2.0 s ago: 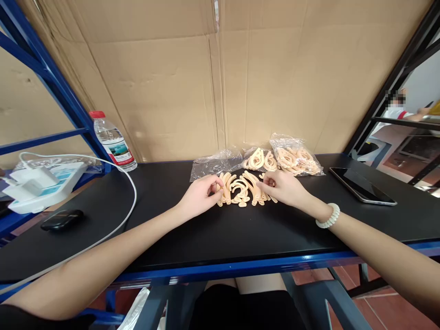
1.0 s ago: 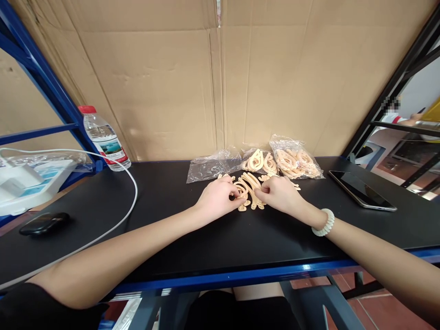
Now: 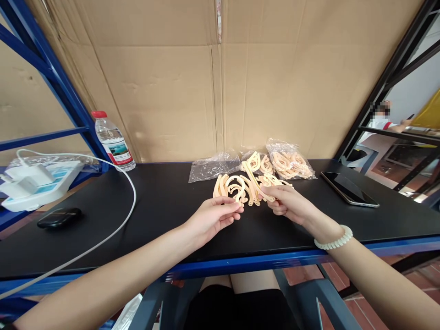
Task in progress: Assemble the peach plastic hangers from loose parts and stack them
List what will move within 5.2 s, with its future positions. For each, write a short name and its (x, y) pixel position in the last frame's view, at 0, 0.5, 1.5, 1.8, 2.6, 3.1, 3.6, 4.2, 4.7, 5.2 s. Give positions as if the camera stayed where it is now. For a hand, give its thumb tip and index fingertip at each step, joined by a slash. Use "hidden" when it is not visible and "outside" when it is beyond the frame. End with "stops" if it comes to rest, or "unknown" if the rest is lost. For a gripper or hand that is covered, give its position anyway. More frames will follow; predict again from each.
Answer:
peach plastic hanger hook: (239, 180) (239, 178) (245, 191) (246, 189) (246, 194) (251, 193) (253, 196) (251, 191) (252, 185) (268, 185)
peach plastic hanger arm: (268, 186) (269, 191) (284, 194) (282, 193) (282, 194) (289, 197) (283, 195) (278, 196) (271, 193) (281, 193)
left hand: (240, 206)/(237, 205) (249, 207)/(244, 207) (249, 212)/(249, 210) (249, 212)/(248, 212) (250, 213)/(252, 210) (250, 216)/(253, 214) (251, 218)/(252, 219) (253, 220)/(258, 217) (253, 218)/(258, 213) (226, 198)/(232, 197)
right hand: (260, 187)/(269, 199) (263, 204)/(257, 208) (259, 209)/(257, 203) (259, 208)/(258, 204) (259, 211)/(258, 205) (259, 215)/(259, 208) (258, 214)/(255, 205) (260, 212)/(259, 209) (254, 212)/(252, 209) (261, 205)/(254, 206)

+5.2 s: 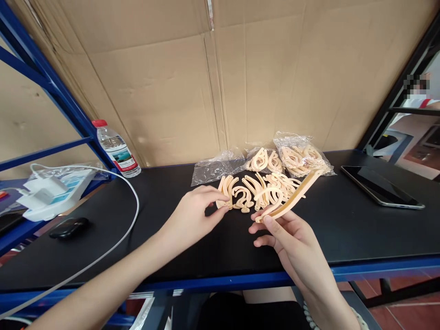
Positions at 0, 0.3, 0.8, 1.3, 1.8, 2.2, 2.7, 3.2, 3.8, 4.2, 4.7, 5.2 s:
peach plastic hanger hook: (274, 191) (272, 184) (274, 183) (285, 184) (283, 181) (280, 185) (285, 191) (277, 203) (272, 201) (268, 200) (267, 196) (254, 206)
peach plastic hanger arm: (291, 201) (290, 199) (291, 198) (298, 198) (295, 197) (291, 197) (295, 200) (287, 203) (282, 204) (286, 204) (287, 207) (295, 233)
peach plastic hanger arm: (220, 189) (223, 188) (222, 188) (231, 192) (235, 211) (230, 216) (217, 219) (223, 218) (225, 223) (224, 224) (223, 221) (229, 241)
left hand: (227, 205)/(235, 203) (231, 206)/(238, 202) (232, 199)/(236, 200) (208, 181)/(209, 177) (206, 199)/(211, 203) (222, 206)/(223, 208) (240, 222)/(233, 216) (241, 227)/(240, 218) (246, 229)/(244, 228) (247, 232)/(240, 228) (246, 228)/(237, 224) (242, 247)/(232, 217)
right hand: (266, 216)/(259, 216) (268, 215)/(262, 216) (268, 215)/(264, 215) (271, 210)/(265, 207) (273, 211)/(269, 210) (267, 214)/(261, 213) (268, 220)/(263, 220) (264, 228)/(261, 231) (261, 229)/(260, 230) (260, 228)/(258, 227) (260, 229)/(258, 230) (291, 218)/(304, 189)

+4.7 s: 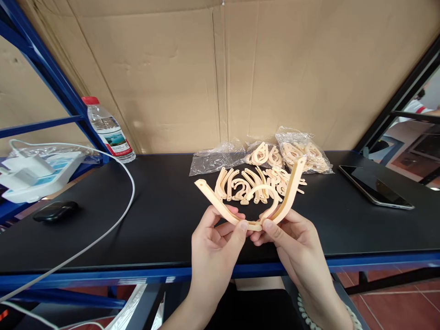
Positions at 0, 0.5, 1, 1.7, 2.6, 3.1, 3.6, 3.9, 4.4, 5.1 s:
peach plastic hanger hook: (269, 188) (254, 199) (245, 198) (249, 203) (256, 205) stops
peach plastic hanger arm: (289, 200) (293, 226) (281, 224) (285, 228) (282, 228) (285, 227) stops
peach plastic hanger arm: (224, 211) (228, 231) (221, 225) (225, 230) (227, 223) (230, 227) stops
left hand: (247, 219)/(238, 214) (242, 237)/(232, 208) (222, 232)/(220, 208) (219, 233)/(217, 219) (251, 233)/(256, 237) (232, 185)/(235, 186) (217, 169)/(217, 168) (216, 171)/(215, 170) (219, 174)/(219, 173) (225, 179)/(221, 179)
right hand: (262, 220)/(259, 221) (292, 211)/(305, 184) (282, 209)/(292, 205) (287, 210)/(294, 210) (277, 231)/(268, 229) (273, 171)/(275, 177) (259, 180)/(259, 185) (280, 159)/(284, 167) (286, 161)/(289, 167) (243, 188)/(251, 192)

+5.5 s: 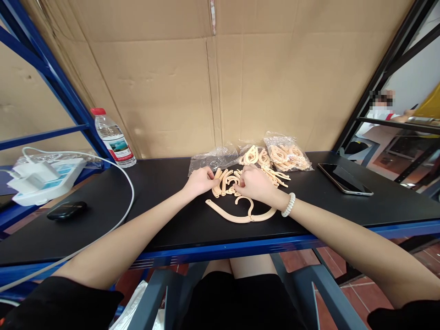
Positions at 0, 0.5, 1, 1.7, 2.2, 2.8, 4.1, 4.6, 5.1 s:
peach plastic hanger hook: (234, 179) (238, 171) (251, 156) (253, 154) (250, 157) (250, 155) (249, 159) (247, 158) (242, 155)
peach plastic hanger arm: (215, 181) (215, 166) (219, 175) (214, 174) (212, 178) (212, 175) (209, 173) (209, 173) (209, 169)
left hand: (219, 183)/(213, 181) (219, 168)/(220, 170) (230, 174)/(229, 181) (235, 183)/(229, 178) (236, 187)/(231, 182) (237, 186)/(232, 182) (239, 186)/(234, 182) (238, 185)/(234, 183) (238, 180)/(231, 179)
right hand: (236, 184)/(245, 191) (241, 177)/(247, 183) (239, 170)/(248, 176) (242, 178)/(241, 170) (239, 183)/(240, 179) (237, 184)/(239, 181) (237, 183)/(241, 181) (234, 182)/(241, 178) (232, 181)/(236, 176)

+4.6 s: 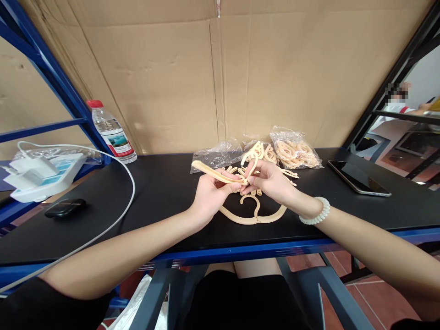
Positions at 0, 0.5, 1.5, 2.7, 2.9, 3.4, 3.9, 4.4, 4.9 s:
peach plastic hanger hook: (254, 155) (249, 151) (245, 152) (236, 146) (236, 146) (236, 146) (232, 157) (230, 170) (232, 176)
peach plastic hanger arm: (217, 174) (215, 170) (211, 170) (207, 168) (205, 167) (204, 163) (209, 164) (210, 166) (214, 169)
peach plastic hanger arm: hidden hidden (256, 149) (257, 161) (257, 160) (271, 158) (266, 155) (264, 160) (260, 165)
left hand: (245, 184)/(240, 182) (244, 178)/(236, 177) (245, 180)/(234, 181) (236, 171)/(230, 164) (237, 172)/(230, 166) (237, 171)/(227, 161) (241, 178)/(228, 174) (243, 181)/(231, 178) (238, 184)/(229, 182)
right hand: (240, 181)/(248, 177) (238, 180)/(242, 175) (254, 158)/(253, 158) (265, 143)/(267, 153) (257, 152)/(258, 157) (246, 171)/(248, 168) (243, 176)/(245, 170) (241, 179)/(242, 175) (239, 183)/(240, 178)

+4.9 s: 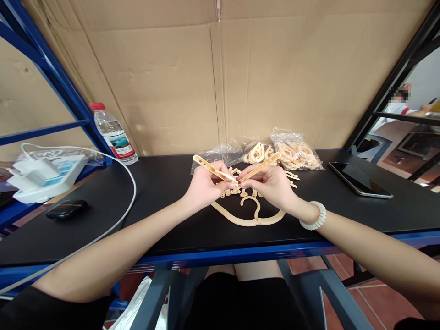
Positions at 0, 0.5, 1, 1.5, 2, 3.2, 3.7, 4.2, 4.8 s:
peach plastic hanger hook: (232, 178) (232, 171) (234, 160) (237, 159) (248, 178) (255, 195) stops
peach plastic hanger arm: (214, 171) (217, 168) (219, 164) (222, 167) (223, 202) (229, 215) stops
peach plastic hanger arm: (260, 167) (256, 165) (258, 158) (258, 169) (277, 195) (281, 211) stops
left hand: (239, 186)/(229, 184) (239, 188)/(231, 184) (246, 186)/(234, 181) (247, 187)/(233, 179) (221, 192)/(212, 184) (223, 218)/(232, 208) (222, 211)/(231, 205) (222, 212)/(231, 207) (225, 219)/(235, 214)
right hand: (239, 185)/(240, 180) (237, 187)/(241, 181) (240, 181)/(245, 175) (252, 161)/(251, 163) (284, 186)/(279, 180) (306, 175)/(303, 175) (338, 171)/(360, 164) (335, 171)/(349, 162) (277, 225)/(266, 210)

